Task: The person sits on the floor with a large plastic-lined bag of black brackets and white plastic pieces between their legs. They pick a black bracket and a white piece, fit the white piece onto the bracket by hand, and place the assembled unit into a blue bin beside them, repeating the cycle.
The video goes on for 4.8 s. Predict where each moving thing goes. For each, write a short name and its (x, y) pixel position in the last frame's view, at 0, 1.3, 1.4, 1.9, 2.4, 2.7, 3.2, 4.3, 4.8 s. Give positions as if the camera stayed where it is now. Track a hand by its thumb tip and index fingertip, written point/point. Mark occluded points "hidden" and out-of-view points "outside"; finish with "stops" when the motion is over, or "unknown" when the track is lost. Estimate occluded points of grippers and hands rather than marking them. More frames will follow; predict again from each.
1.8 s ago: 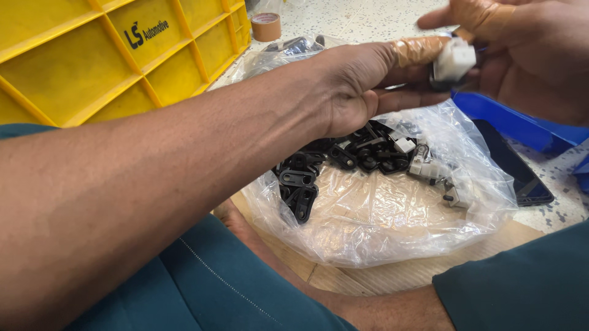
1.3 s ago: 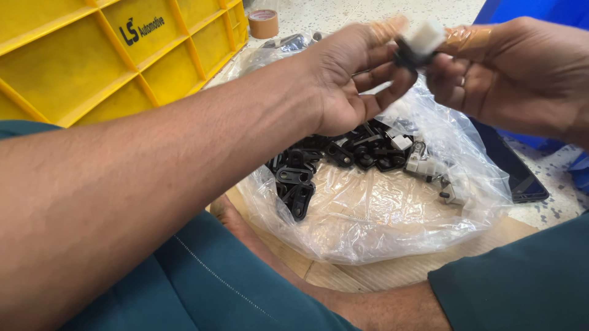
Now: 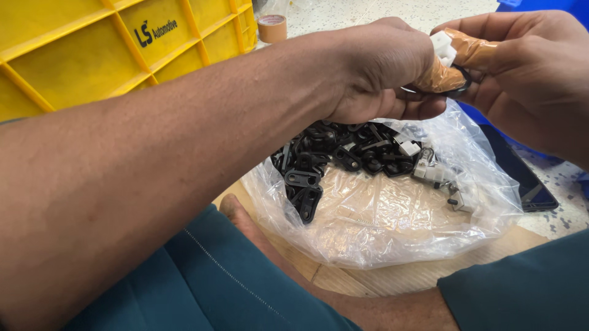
left hand: (458, 69)/(459, 77) (306, 193)/(318, 184) (310, 194)/(316, 185) (364, 158)/(354, 150) (382, 139)/(382, 105) (388, 126)/(415, 92) (378, 147)/(402, 122) (298, 147)/(314, 134) (352, 180)/(353, 166)
right hand: (462, 39)/(439, 38) (425, 184)/(428, 157) (418, 186)/(423, 157) (412, 115)/(430, 119) (415, 163)/(412, 132) (417, 116)/(436, 119) (416, 166)/(418, 137) (413, 155)/(405, 147) (387, 180)/(385, 167)

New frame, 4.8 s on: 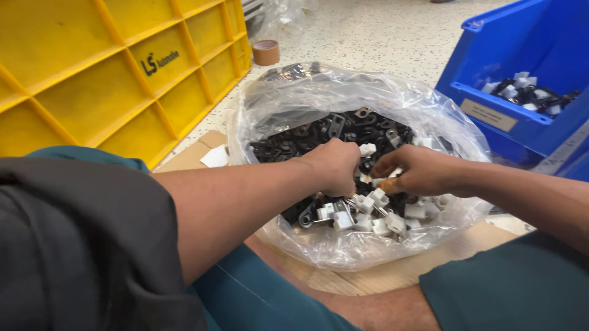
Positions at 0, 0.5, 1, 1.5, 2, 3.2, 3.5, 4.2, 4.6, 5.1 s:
black bracket: hidden (344, 109) (356, 140) (317, 101) (378, 105) (405, 101) (396, 108) (415, 134) (415, 109) (428, 114)
white plastic piece with metal tab: hidden (387, 123) (404, 132) (440, 53) (419, 95) (421, 88) (416, 87) (422, 114) (414, 91) (438, 95)
left hand: (344, 191)/(345, 177) (345, 110)/(349, 114) (366, 127)/(367, 138) (313, 101)/(323, 92) (383, 109)/(395, 108) (393, 96)/(400, 102) (392, 109)/(396, 103) (409, 100)/(414, 117) (402, 87)/(412, 94) (422, 83)/(426, 96)
right hand: (376, 190)/(375, 178) (397, 123)/(383, 120) (418, 134)/(395, 127) (442, 57)/(441, 56) (421, 108)/(419, 89) (428, 100)/(424, 87) (424, 99)/(421, 83) (434, 91)/(415, 89) (429, 80)/(406, 81) (438, 72)/(412, 79)

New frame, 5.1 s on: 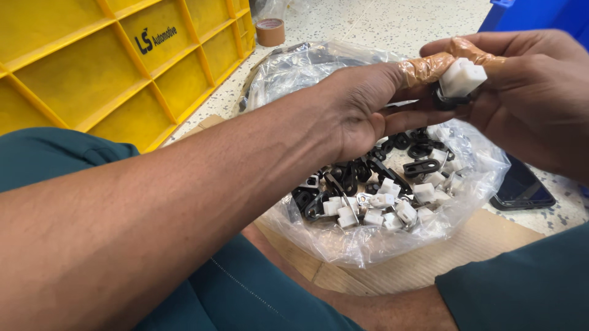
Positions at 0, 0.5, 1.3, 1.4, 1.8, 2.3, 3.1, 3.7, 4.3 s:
black bracket: (449, 99) (458, 113) (423, 87) (426, 94) (436, 95) (448, 103) (430, 106) (424, 109) hidden
white plastic piece with metal tab: (462, 78) (468, 93) (426, 76) (426, 76) (426, 80) (431, 68) (423, 65) (425, 66) hidden
left hand: (445, 63)/(447, 79) (450, 77)/(452, 93) (417, 80)/(420, 86) (419, 81)/(426, 91) (424, 80)/(434, 93) (437, 84)/(445, 89) (423, 84)/(430, 64) (424, 91)/(418, 64) (320, 178)/(345, 174)
right hand: (465, 51)/(433, 59) (458, 49)/(432, 61) (444, 56)/(419, 79) (438, 66)/(418, 81) (448, 69)/(432, 74) (451, 60)/(429, 58) (461, 69)/(435, 75) (472, 51)/(447, 65) (389, 188)/(380, 167)

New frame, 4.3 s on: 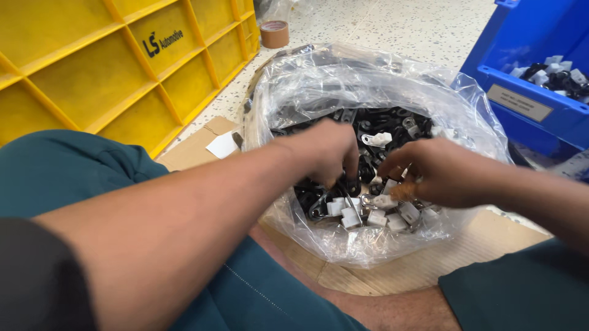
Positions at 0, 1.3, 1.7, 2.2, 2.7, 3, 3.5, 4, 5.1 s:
black bracket: hidden (390, 110) (407, 69) (429, 54) (422, 88) (419, 84) (422, 97) (436, 95) (462, 111)
white plastic piece with metal tab: (383, 201) (424, 90) (434, 79) (445, 68) (436, 68) (439, 60) (441, 82) (437, 73) (475, 91)
left hand: (324, 179)/(349, 175) (389, 99)/(390, 106) (403, 82)/(410, 81) (417, 74)/(420, 65) (412, 79)/(420, 91) (410, 83)/(416, 71) (416, 74)/(426, 87) (428, 65)/(436, 80) (459, 76)/(462, 91)
right hand: (393, 189)/(384, 169) (432, 109)/(428, 77) (441, 92)/(434, 74) (463, 79)/(438, 70) (447, 79)/(445, 59) (454, 75)/(445, 59) (460, 72)/(441, 75) (456, 58)/(435, 66) (469, 52)/(439, 60)

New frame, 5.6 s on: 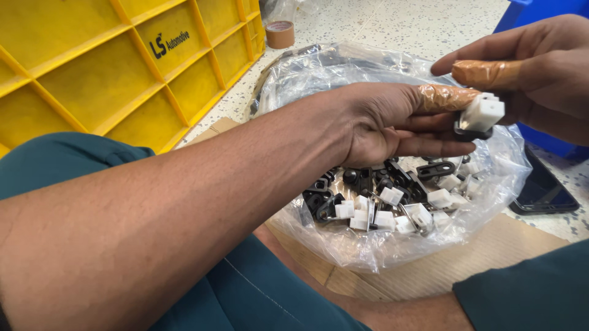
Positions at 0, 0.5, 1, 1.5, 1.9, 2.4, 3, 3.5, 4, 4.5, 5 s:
black bracket: (471, 132) (447, 85) (435, 99) (452, 105) (459, 114) (451, 111) (458, 105) (471, 120) (465, 103) hidden hidden
white plastic piece with metal tab: (483, 112) (453, 68) (447, 76) (441, 84) (446, 87) (427, 73) (441, 84) (448, 88) (449, 73) hidden hidden
left hand: (468, 93)/(470, 110) (437, 69)/(437, 88) (430, 92)/(444, 97) (436, 89)/(449, 103) (442, 92)/(451, 100) (433, 93)/(433, 100) (440, 100)/(452, 101) (453, 107)/(461, 116) (446, 93)/(437, 102) (351, 155)/(353, 145) (362, 147)/(347, 141)
right hand: (474, 68)/(448, 75) (474, 84)/(448, 89) (458, 68)/(435, 90) (468, 81)/(451, 91) (467, 79)/(448, 81) (456, 85)/(438, 91) (468, 71)/(453, 80) (467, 82)/(453, 89) (504, 62)/(486, 75) (402, 184)/(390, 167) (392, 216)/(378, 196)

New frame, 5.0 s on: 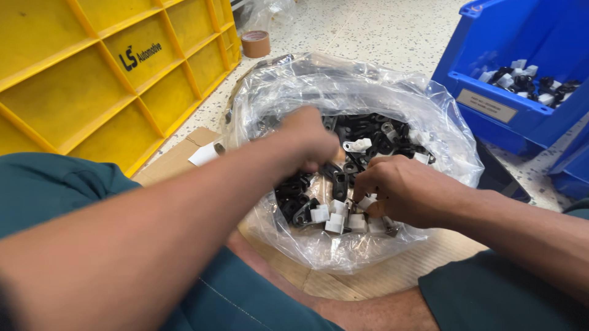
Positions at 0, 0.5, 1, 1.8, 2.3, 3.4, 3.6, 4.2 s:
black bracket: (329, 168) (326, 64) (360, 71) (382, 72) (410, 71) (396, 96) (406, 126) (413, 100)
white plastic piece with metal tab: (382, 210) (374, 205) (411, 57) (407, 81) (414, 96) (395, 80) (410, 107) (424, 81)
left hand: (337, 152)/(323, 146) (338, 67)/(338, 71) (372, 83)/(375, 84) (376, 92)/(381, 83) (388, 79)/(399, 63) (377, 84)/(382, 81) (397, 97)/(407, 109) (391, 74)/(404, 80)
right hand: (368, 217)/(354, 199) (377, 213)/(361, 198) (457, 54)/(430, 56) (415, 90)/(408, 81) (418, 85)/(394, 92) (423, 84)/(404, 85) (430, 79)/(415, 78) (434, 75)/(411, 69)

